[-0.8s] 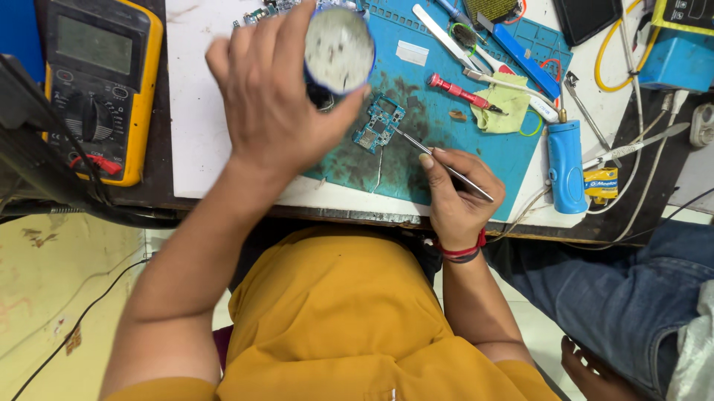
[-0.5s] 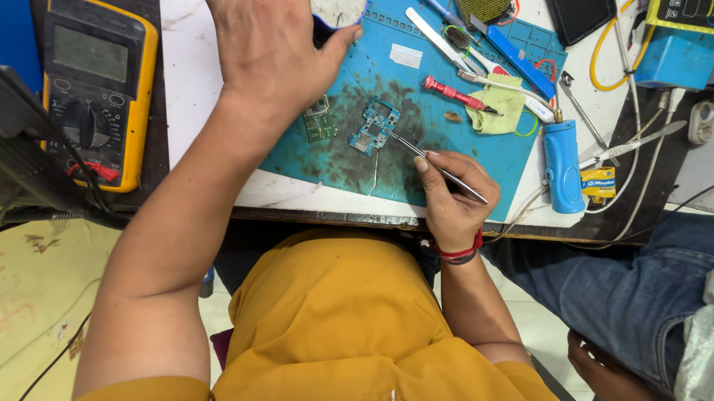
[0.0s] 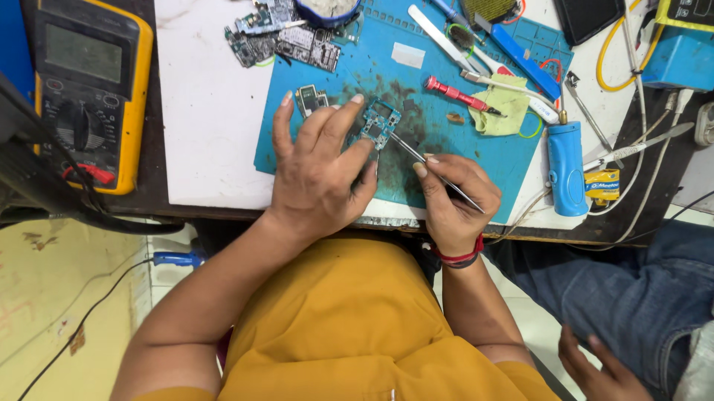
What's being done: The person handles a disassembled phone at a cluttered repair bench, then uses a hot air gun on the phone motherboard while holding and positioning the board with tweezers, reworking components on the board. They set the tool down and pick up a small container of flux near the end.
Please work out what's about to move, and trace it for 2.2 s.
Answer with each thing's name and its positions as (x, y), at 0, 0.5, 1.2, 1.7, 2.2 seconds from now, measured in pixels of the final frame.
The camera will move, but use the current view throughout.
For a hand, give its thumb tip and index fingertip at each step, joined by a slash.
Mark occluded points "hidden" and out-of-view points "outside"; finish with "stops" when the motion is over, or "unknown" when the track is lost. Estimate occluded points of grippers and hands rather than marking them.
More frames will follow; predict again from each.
metal tweezers: (437, 174) (450, 171) (453, 209) (307, 219) (278, 243)
black and yellow hot air gun: hidden hidden outside (332, 209) (292, 218)
left hand: (372, 163)/(365, 145) (347, 184)/(344, 164) (44, 195)/outside (288, 267)/(260, 239) (272, 306)/(222, 222)
right hand: (420, 168)/(430, 161) (435, 169)/(449, 162) (440, 210)/(450, 199) (314, 247)/(295, 245) (296, 279)/(276, 257)

